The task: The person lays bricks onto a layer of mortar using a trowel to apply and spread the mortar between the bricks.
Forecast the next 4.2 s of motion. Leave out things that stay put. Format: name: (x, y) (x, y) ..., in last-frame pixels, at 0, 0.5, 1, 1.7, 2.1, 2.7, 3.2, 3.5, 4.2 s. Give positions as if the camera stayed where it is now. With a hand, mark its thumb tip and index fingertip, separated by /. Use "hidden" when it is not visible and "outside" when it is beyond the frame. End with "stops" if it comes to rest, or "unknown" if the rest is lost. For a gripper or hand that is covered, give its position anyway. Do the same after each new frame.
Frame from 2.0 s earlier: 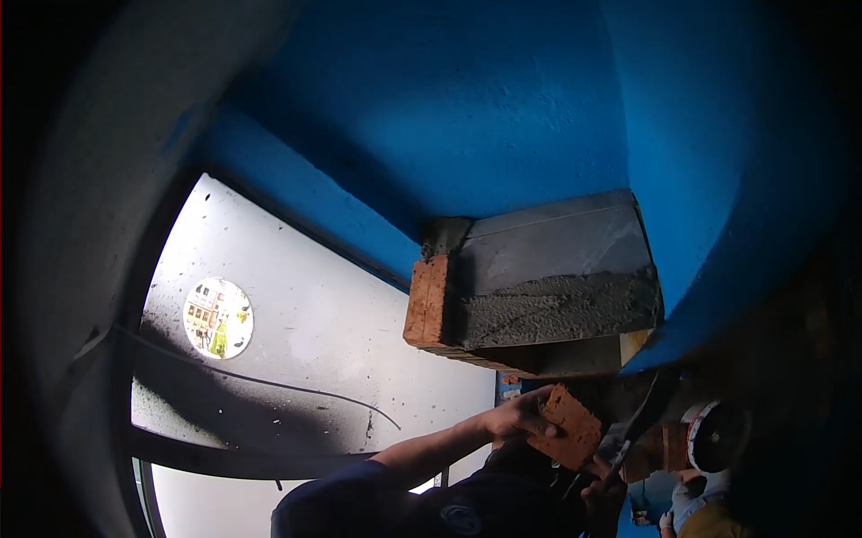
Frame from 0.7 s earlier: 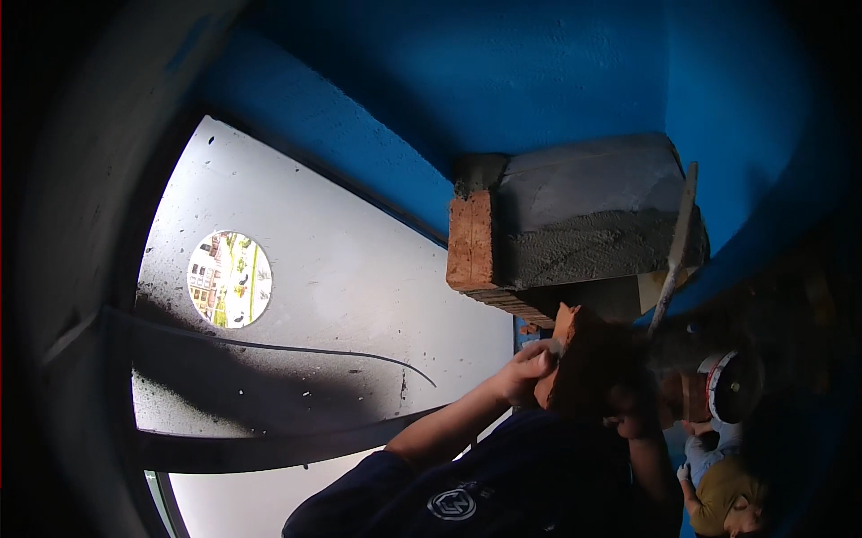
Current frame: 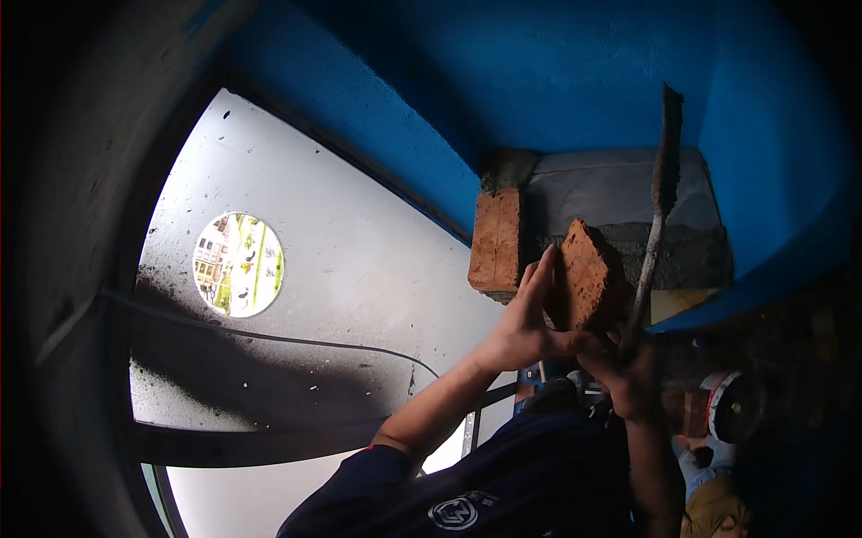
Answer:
metal brick trowel: (657, 226) (673, 290) (675, 339) (663, 332) (659, 315) (544, 196) (497, 166) (498, 168) (511, 182)
broken red half brick: (587, 280) (499, 175) (496, 156) (499, 168) (500, 176) (514, 169) stops
left hand: (587, 345)/(552, 246) (492, 184)/(492, 175) (507, 160)/(464, 155) (513, 173)/(488, 158) (544, 198)/(508, 175) (510, 198)/(496, 178) stops
right hand: (587, 351)/(588, 334) (621, 390)/(625, 359) (649, 415)/(630, 397) (635, 414)/(621, 395) (633, 400)/(632, 385) (578, 274)/(577, 242) (524, 224)/(522, 202) (524, 221)/(523, 203) (550, 232)/(542, 212)

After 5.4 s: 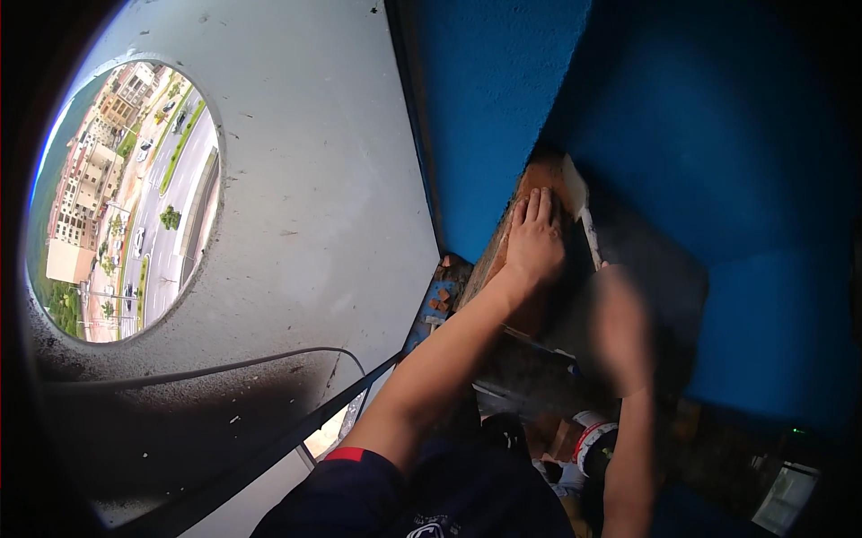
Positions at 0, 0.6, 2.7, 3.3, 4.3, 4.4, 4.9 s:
metal brick trowel: (587, 222) (594, 227) (537, 187) (589, 387) hidden hidden (497, 488)
left hand: (557, 232)/(552, 200) (557, 230)/(554, 203) (510, 241)/(525, 226) (578, 436)/(585, 414) (543, 422)/(549, 419) (550, 427)/(559, 424) (548, 425)/(560, 425)
right hand: (609, 303)/(607, 276) (612, 317)/(608, 289) (544, 469)/(539, 470) (545, 464)/(551, 443) (503, 474)/(495, 479) (498, 475)/(492, 477) (493, 480)/(491, 479)

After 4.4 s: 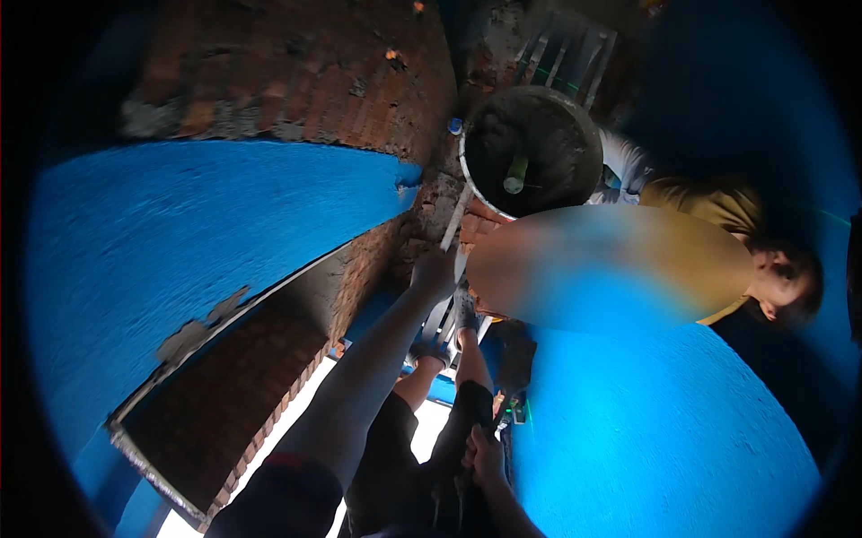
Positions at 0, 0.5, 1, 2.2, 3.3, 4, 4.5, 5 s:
metal brick trowel: hidden (516, 412) hidden hidden (452, 403) (164, 528) (173, 523) (171, 520)
whole red brick: hidden (498, 241) (423, 302) (143, 492) (162, 490) (171, 488) (167, 493) (166, 494)
left hand: (448, 277)/(453, 250) (470, 245)/(471, 225) (401, 322)/(403, 311) (165, 494)/(124, 467) (191, 497)/(142, 467) (209, 503)/(164, 485) (203, 509)/(157, 484) (202, 512)/(157, 484)
right hand: (476, 427)/(473, 439) (480, 438)/(474, 443) (472, 416)/(467, 429) (474, 399)/(484, 420) (453, 427)/(473, 444) outside outside/(199, 537) outside/(197, 534)

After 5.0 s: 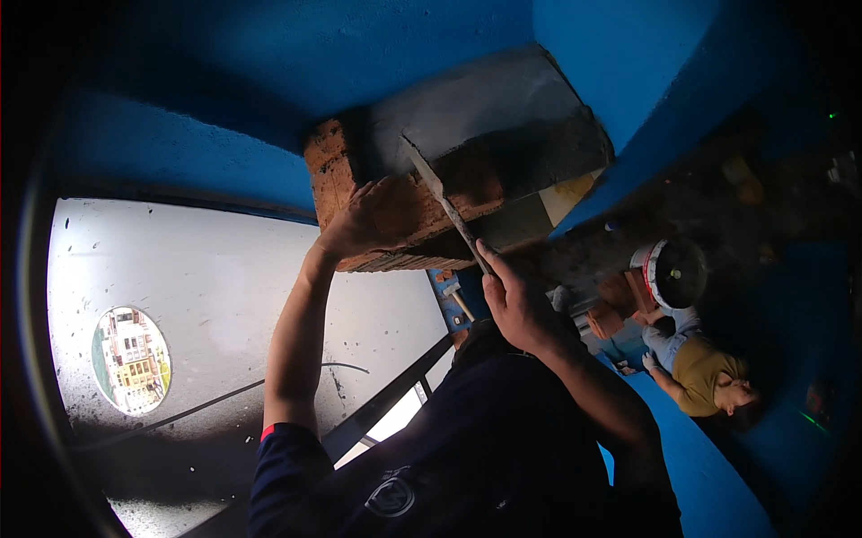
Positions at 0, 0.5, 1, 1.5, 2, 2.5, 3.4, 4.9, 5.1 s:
metal brick trowel: (448, 208) (455, 193) (506, 227) (572, 212) (505, 227) (456, 247) (442, 197) (475, 267) (504, 257)
left hand: (403, 243)/(397, 176) (402, 239)/(391, 172) (395, 240)/(376, 174) (463, 357)/(450, 352) (504, 394)/(503, 392) (479, 385)/(479, 382) (450, 387)/(451, 385) (389, 234)/(371, 182) (408, 242)/(395, 173)
right hand: (489, 283)/(484, 247) (499, 253)/(491, 216) (579, 273)/(573, 251) (618, 208)/(623, 196) (555, 214)/(570, 204) (504, 234)/(516, 219) (478, 300)/(482, 313) (516, 344)/(520, 339) (529, 338)/(526, 339)

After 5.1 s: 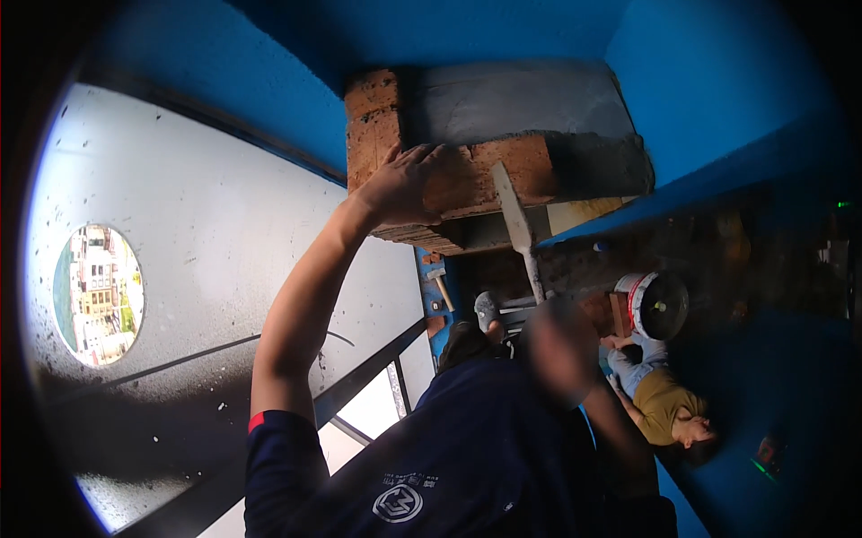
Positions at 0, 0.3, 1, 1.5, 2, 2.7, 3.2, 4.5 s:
metal brick trowel: (528, 256) (527, 251) (643, 188) (598, 94) (562, 107) (491, 126) (512, 128) (454, 239)
left hand: (439, 219)/(444, 146) (427, 219)/(437, 146) (441, 225)/(445, 152) (468, 352)/(460, 321) (436, 408)/(438, 410) (440, 401)/(443, 402) (439, 387)/(442, 388) (431, 382)/(434, 382)
right hand: (538, 339)/(533, 339) (549, 314)/(550, 349) (661, 255)/(646, 277) (630, 82)/(667, 89) (581, 87)/(613, 93) (511, 109)/(544, 121) (557, 186)/(561, 189) (485, 315)/(497, 313)

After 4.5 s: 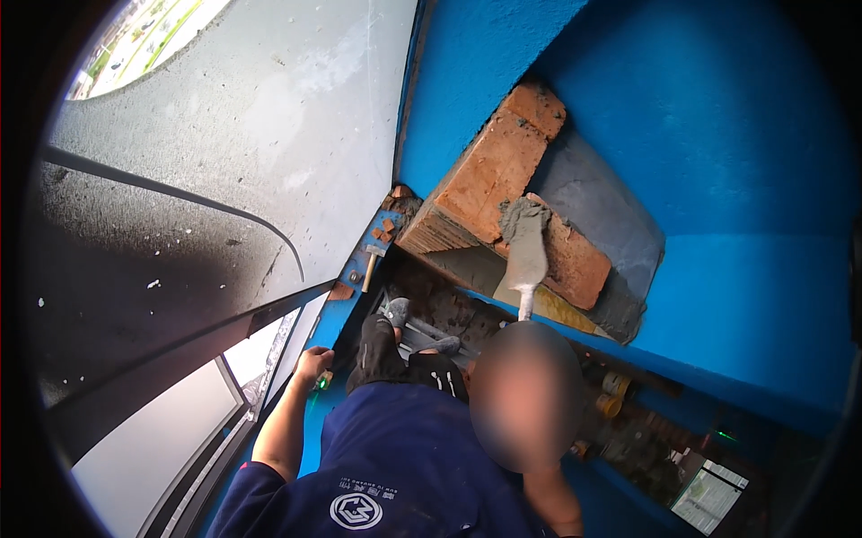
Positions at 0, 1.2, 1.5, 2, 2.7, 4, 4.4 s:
metal brick trowel: (527, 291) (533, 280) (535, 291) (512, 276) (516, 276) (529, 324) (545, 298)
right hand: (510, 366)/(514, 369) (523, 349)/(519, 352) (513, 365)/(507, 361) (481, 341)/(479, 339) (488, 342)/(486, 340) (532, 361)/(533, 360) (564, 329)/(570, 328)

